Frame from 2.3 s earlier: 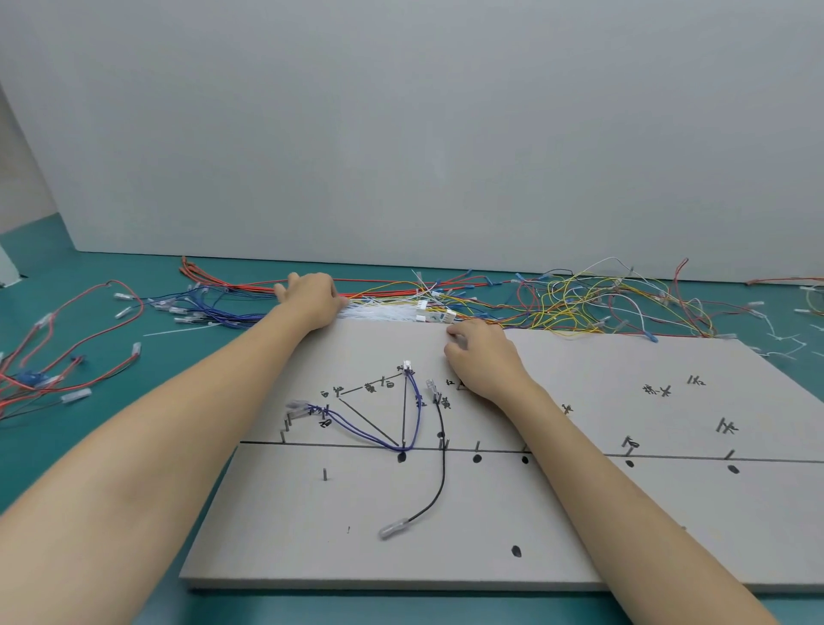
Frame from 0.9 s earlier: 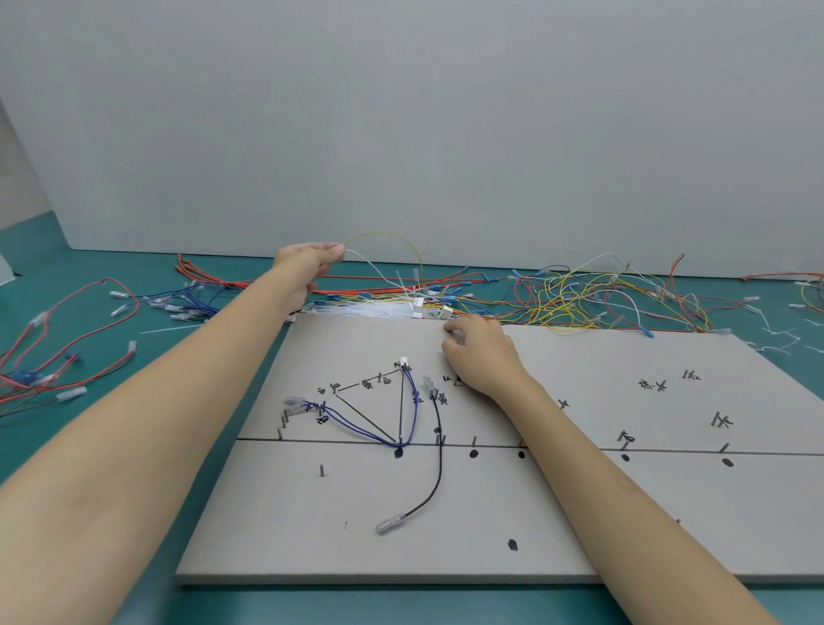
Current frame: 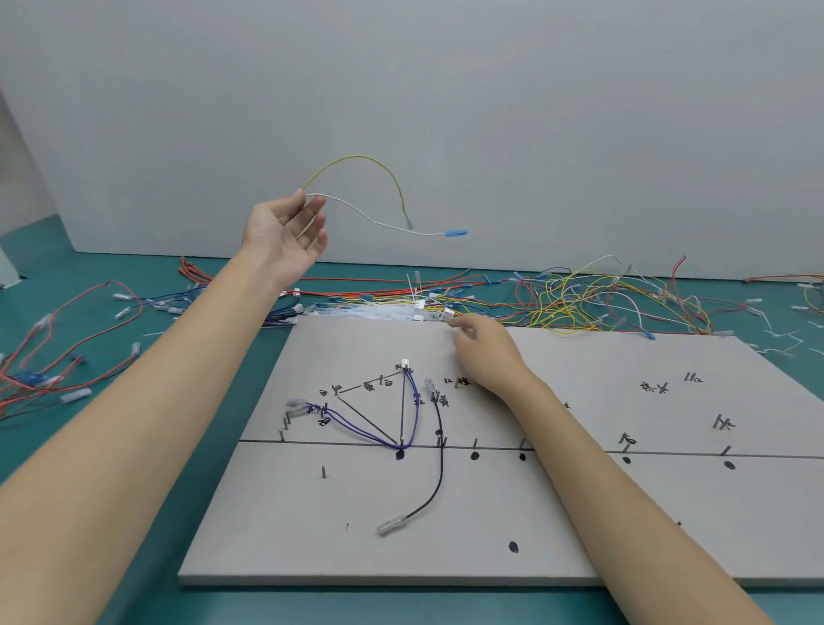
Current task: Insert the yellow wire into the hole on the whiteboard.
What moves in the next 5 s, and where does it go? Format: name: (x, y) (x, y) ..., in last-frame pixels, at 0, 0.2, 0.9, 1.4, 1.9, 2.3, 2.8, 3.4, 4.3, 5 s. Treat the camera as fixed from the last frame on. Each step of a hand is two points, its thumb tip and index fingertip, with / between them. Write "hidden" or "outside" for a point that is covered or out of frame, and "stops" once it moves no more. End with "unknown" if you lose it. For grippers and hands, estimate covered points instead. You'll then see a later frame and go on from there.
yellow and white wire pair with blue connectors: (358, 174) (381, 192) (419, 323) (440, 365) (441, 363) (413, 334) (394, 342) (380, 398) (386, 414) (386, 441)
left hand: (308, 196)/(311, 196) (337, 200)/(338, 203) (410, 278)/(406, 290) (413, 278)/(407, 290) (403, 297)/(413, 289) (396, 276)/(408, 278) (385, 341)/(384, 347) (371, 373)/(382, 378) (364, 376)/(381, 385) (350, 390)/(374, 388)
right hand: (463, 333)/(449, 320) (484, 319)/(461, 309) (417, 303)/(386, 339) (415, 302)/(383, 336) (416, 309)/(390, 333) (411, 311)/(381, 328) (424, 342)/(406, 353) (434, 379)/(408, 388) (419, 443)/(411, 448) (424, 440)/(408, 447)

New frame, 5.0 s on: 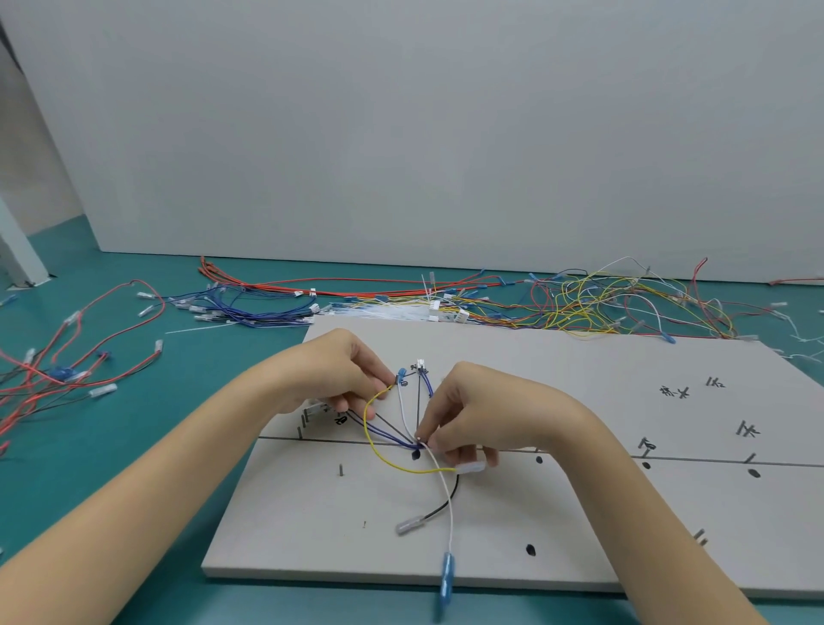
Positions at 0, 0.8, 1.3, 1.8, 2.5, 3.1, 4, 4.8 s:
yellow and white wire pair with blue connectors: (402, 441) (417, 442) (420, 444) (423, 452) (427, 459) (431, 453) (440, 452) (444, 449)
left hand: (366, 389)/(390, 387) (392, 411)/(394, 405) (409, 436)/(417, 437) (420, 437)/(420, 437) (430, 449)/(422, 437) (430, 444)/(453, 393) (448, 449)/(448, 412) (452, 448)/(429, 407)
right hand: (440, 440)/(424, 447) (413, 444)/(424, 443) (416, 445)/(425, 444) (426, 440)/(424, 440) (507, 457)/(512, 461) (464, 384)/(474, 394) (456, 390)/(447, 383) (438, 382)/(448, 377)

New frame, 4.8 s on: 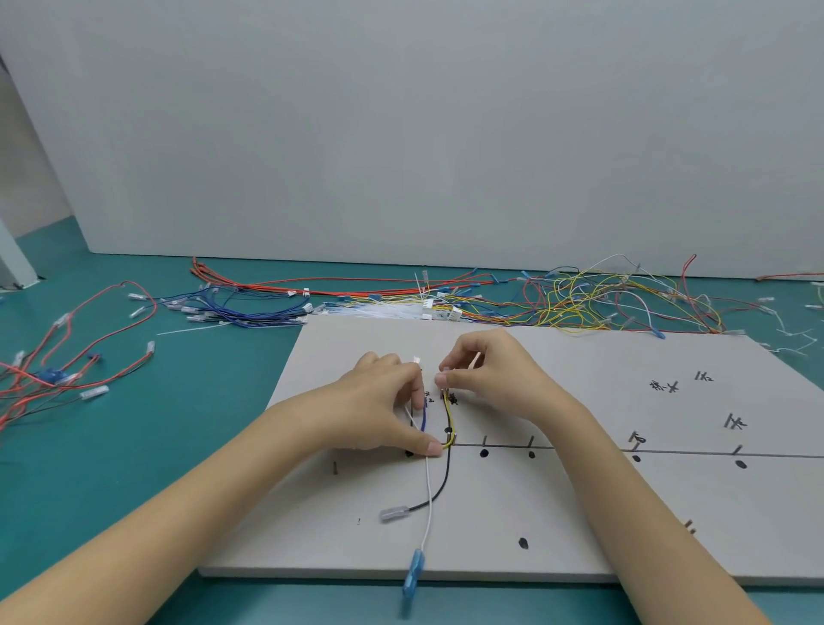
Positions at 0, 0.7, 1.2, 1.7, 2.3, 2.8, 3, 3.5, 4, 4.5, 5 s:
yellow and white wire pair with blue connectors: (438, 446) (426, 447) (414, 445) (413, 444) (413, 444) (412, 444) (412, 443) (355, 415) (355, 401) stops
blue wire pair with white connector: (424, 420) (424, 420) (424, 420) (424, 420) (424, 420) (424, 420) (424, 420) (424, 420) (373, 447) stops
left hand: (445, 445)/(422, 405) (426, 448)/(413, 410) (392, 455)/(381, 461) (342, 399)/(341, 408) (333, 401)/(326, 400) (333, 404)/(315, 387) (330, 406)/(325, 391) (332, 389)/(319, 376) (331, 432)/(326, 417) (324, 450)/(322, 436) (338, 392)/(344, 390)
right hand: (432, 380)/(442, 375) (437, 372)/(450, 384) (445, 356)/(447, 385) (446, 348)/(444, 382) (448, 349)/(444, 381) (443, 358)/(445, 378) (429, 356)/(430, 364) (355, 420)/(358, 433) (359, 413)/(367, 417) (361, 407)/(369, 412) (360, 407)/(368, 410)

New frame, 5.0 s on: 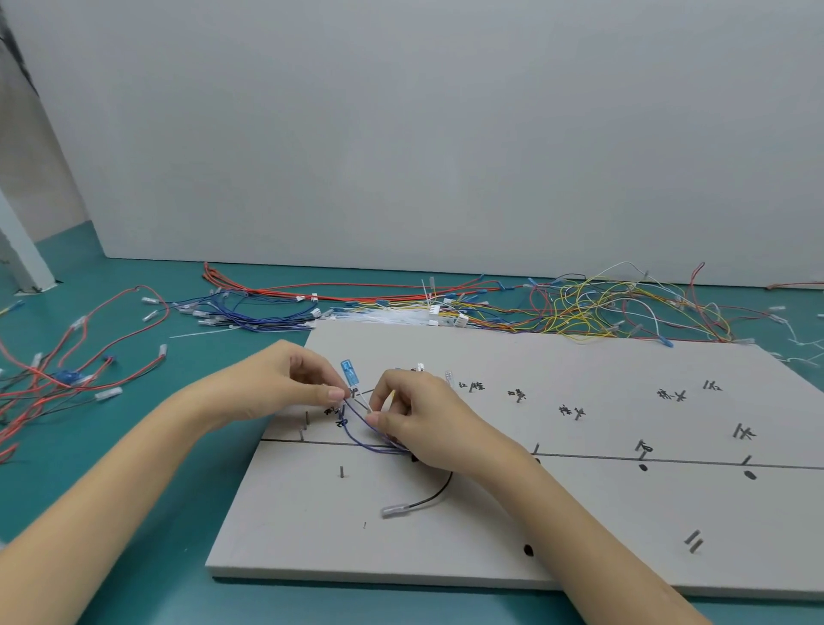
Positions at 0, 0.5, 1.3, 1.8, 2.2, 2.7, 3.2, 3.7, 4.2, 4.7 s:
yellow and white wire pair with blue connectors: (363, 406) (356, 416) (354, 421) (413, 443) (420, 443) (438, 449) stops
blue wire pair with white connector: (380, 446) (377, 447) (373, 446) (433, 418) stops
left hand: (345, 396)/(351, 394) (334, 406)/(335, 398) (348, 402)/(313, 403) (347, 391)/(342, 382) (408, 412)/(410, 415) (441, 449)/(442, 446) (435, 444)/(439, 433) (431, 440)/(430, 446) stops
right hand: (367, 411)/(375, 415) (362, 415)/(366, 422) (364, 417)/(364, 430) (451, 343)/(438, 351) (444, 374)/(438, 371) (444, 380)/(441, 379) (442, 380)/(443, 380) (445, 375)/(441, 377) (445, 364)/(445, 370) (450, 371)/(445, 378)

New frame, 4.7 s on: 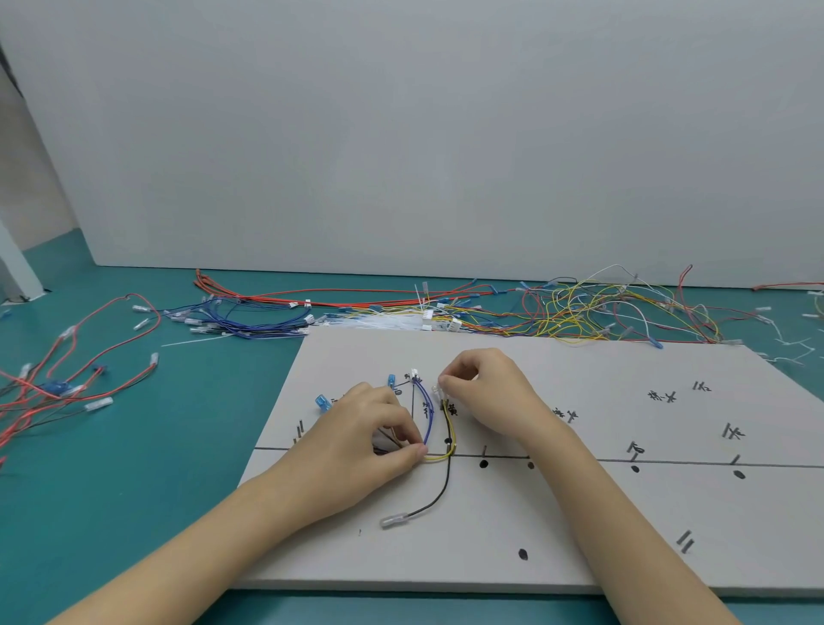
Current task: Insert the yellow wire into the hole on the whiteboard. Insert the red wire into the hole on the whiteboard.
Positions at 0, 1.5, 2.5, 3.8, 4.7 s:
yellow and white wire pair with blue connectors: (430, 455) (411, 451) (415, 451) (406, 453) (406, 453)
long red wire with blue connector: hidden hidden hidden (328, 158) (427, 267)
left hand: (429, 448)/(422, 452) (297, 306)/(315, 299) (313, 307)/(308, 304) (357, 173)/(320, 93) (445, 287)/(469, 273)
right hand: (444, 376)/(439, 384) (456, 369)/(445, 376) (453, 376)/(441, 384) (440, 331)/(434, 316) (527, 255)/(473, 242)

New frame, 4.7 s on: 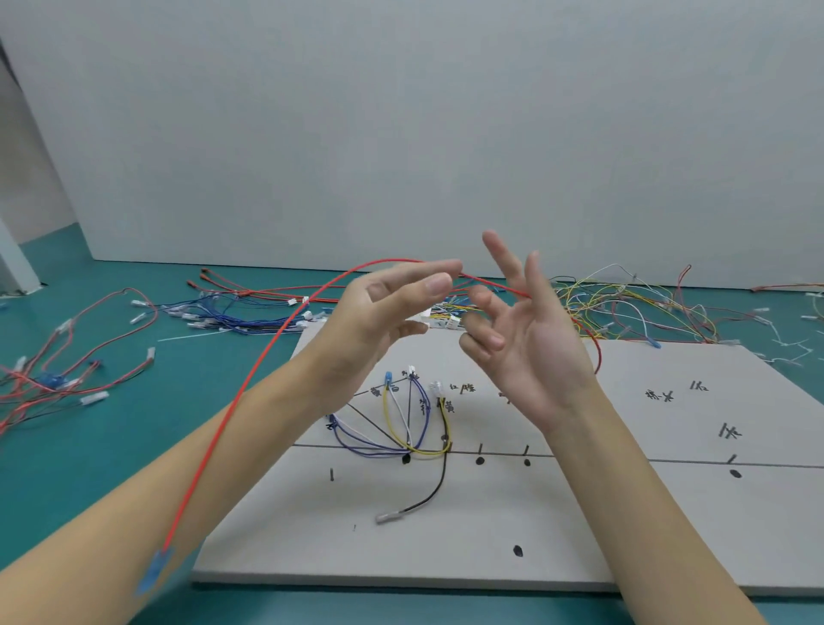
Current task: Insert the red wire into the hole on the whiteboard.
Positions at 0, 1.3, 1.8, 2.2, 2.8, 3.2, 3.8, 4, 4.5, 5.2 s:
long red wire with blue connector: (425, 262) (472, 321) (495, 322) (509, 319) (551, 406) (558, 414) (556, 410) (557, 410) (555, 428) (547, 454)
left hand: (442, 282)/(467, 269) (363, 325)/(372, 297) (375, 330)/(367, 293) (320, 347)/(345, 350) (303, 378)/(327, 381) (306, 403)/(308, 403) (292, 412)/(291, 419) (288, 424)/(286, 429) (291, 427)/(287, 426) (345, 410)/(353, 414)
right hand: (525, 251)/(472, 238) (471, 301)/(479, 283) (414, 330)/(376, 347) (455, 333)/(405, 335) (364, 410)/(365, 400) (382, 408)/(384, 424) (403, 406)/(404, 415) (400, 412)/(399, 403) (452, 413)/(460, 411) (498, 450)/(520, 443)

